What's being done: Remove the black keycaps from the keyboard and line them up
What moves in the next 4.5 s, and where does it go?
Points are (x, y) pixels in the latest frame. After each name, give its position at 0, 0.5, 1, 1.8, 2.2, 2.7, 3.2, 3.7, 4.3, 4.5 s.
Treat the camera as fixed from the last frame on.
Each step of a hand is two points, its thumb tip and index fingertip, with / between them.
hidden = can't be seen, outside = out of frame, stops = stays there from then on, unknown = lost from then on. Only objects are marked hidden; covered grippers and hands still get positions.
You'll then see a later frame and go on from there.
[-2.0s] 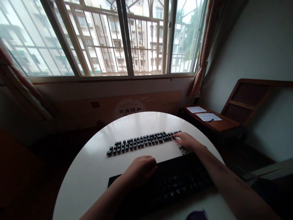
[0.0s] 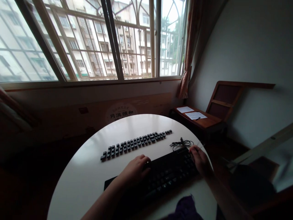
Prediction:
wire keycap puller: (190, 150) (191, 148) (191, 148) (189, 151) (191, 150) (198, 149) (151, 145) (150, 151) (152, 153) (153, 153)
black keycap: hidden hidden hidden hidden hidden (189, 149) (144, 153) stops
left hand: (148, 170)/(151, 165) (148, 170)/(151, 165) (148, 170)/(151, 165) (147, 170)/(151, 165) (147, 170)/(150, 166) (148, 170)/(151, 165) (146, 157)/(148, 155) (144, 155)/(146, 156) (145, 153)/(145, 154) (145, 152)/(145, 154)
right hand: (192, 148)/(191, 153) (190, 146)/(188, 149) (189, 146)/(188, 150) (187, 150)/(187, 156) (190, 149)/(189, 153) (193, 146)/(190, 149) (146, 149)/(145, 153) (146, 153)/(144, 155) (148, 154)/(147, 157) (148, 153)/(146, 156)

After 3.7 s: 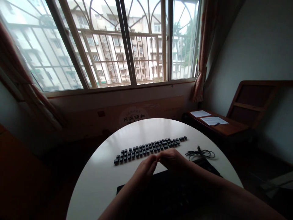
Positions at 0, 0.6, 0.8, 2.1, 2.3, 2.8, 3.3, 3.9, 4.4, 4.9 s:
wire keycap puller: (164, 159) (166, 161) (167, 161) (172, 163) (171, 163) (170, 162) (169, 161) stops
right hand: (159, 160)/(157, 162) (161, 162)/(160, 165) (162, 161)/(160, 164) (165, 160)/(163, 165) (164, 161)/(163, 165) (165, 160)/(163, 164) stops

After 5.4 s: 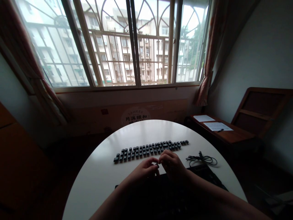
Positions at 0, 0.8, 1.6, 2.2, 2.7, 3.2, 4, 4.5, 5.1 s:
black keycap: (157, 165) (154, 163) (154, 161) (154, 162) (154, 163) (154, 163) (153, 163) (154, 161) (155, 159)
left hand: (159, 166)/(160, 165) (159, 164)/(159, 164) (157, 162)/(156, 162) (157, 162)/(156, 161) (158, 164)/(157, 163) (158, 164)/(157, 163) (158, 164)/(156, 163) (156, 162)/(156, 160) (154, 158)/(156, 164)
right hand: (162, 161)/(160, 165) (158, 163)/(157, 165) (158, 162)/(155, 161) (159, 163)/(154, 162) (158, 163)/(155, 164) (158, 164)/(155, 165) (158, 164)/(154, 164) (158, 166)/(153, 162) (157, 163)/(156, 158)

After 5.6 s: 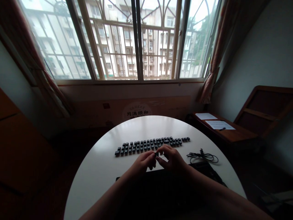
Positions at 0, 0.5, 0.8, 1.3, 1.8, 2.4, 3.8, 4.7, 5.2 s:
wire keycap puller: (165, 158) (181, 138) (192, 137) (193, 143) (192, 143) hidden (192, 139) (199, 135) (216, 129)
black keycap: (157, 154) (171, 132) (184, 138) (185, 143) stops
left hand: (156, 154)/(157, 160) (158, 162)/(158, 166) (158, 171)/(161, 172) (159, 171)/(161, 173) (159, 172)/(161, 174) (159, 171)/(161, 174) (159, 172)/(161, 174) (160, 171)/(162, 172) (158, 173)/(161, 172)
right hand: (158, 159)/(158, 155) (173, 137)/(172, 134) (185, 138)/(185, 137) (187, 145)/(185, 143) (186, 146)/(184, 144) (187, 145)/(185, 145) (186, 137)/(185, 139) (195, 130)/(191, 132) (225, 122)/(213, 126)

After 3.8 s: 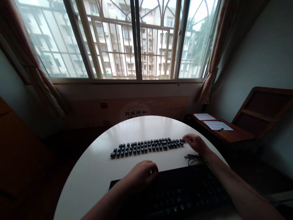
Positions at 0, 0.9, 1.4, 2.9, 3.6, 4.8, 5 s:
wire keycap puller: (190, 141) (198, 137) (215, 131) (214, 166) (212, 169) (225, 169) (204, 167)
black keycap: hidden hidden hidden hidden hidden (208, 166) (190, 166)
left hand: (155, 176)/(158, 177) (157, 174)/(159, 175) (155, 176)/(158, 175) (154, 180)/(159, 174) (154, 181)/(159, 174) (154, 180)/(159, 174) (157, 177)/(161, 172)
right hand: (185, 138)/(183, 140) (193, 132)/(189, 133) (224, 124)/(212, 127) (213, 158)/(212, 166) (209, 164)/(209, 172) (223, 166)/(219, 171) (202, 163)/(200, 169)

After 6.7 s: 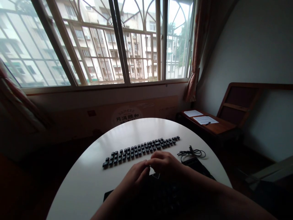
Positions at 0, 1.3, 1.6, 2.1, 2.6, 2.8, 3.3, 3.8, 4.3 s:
wire keycap puller: (157, 169) hidden hidden hidden hidden (186, 133) (202, 138) (215, 166) (213, 166)
black keycap: (149, 163) (180, 143) (179, 142) stops
left hand: (150, 168)/(155, 167) (154, 172)/(151, 182) (155, 173)/(151, 182) (155, 174)/(152, 182) (155, 175)/(153, 182) (154, 177)/(153, 182) (153, 184)/(153, 186) (164, 201)/(167, 186) (164, 210)/(168, 182)
right hand: (153, 166)/(146, 166) (182, 145)/(180, 144) (181, 145)/(179, 143) (180, 143)/(177, 142) (179, 138)/(177, 138) (180, 132)/(178, 132) (203, 135)/(196, 138) (214, 160)/(214, 163) (210, 162)/(211, 166)

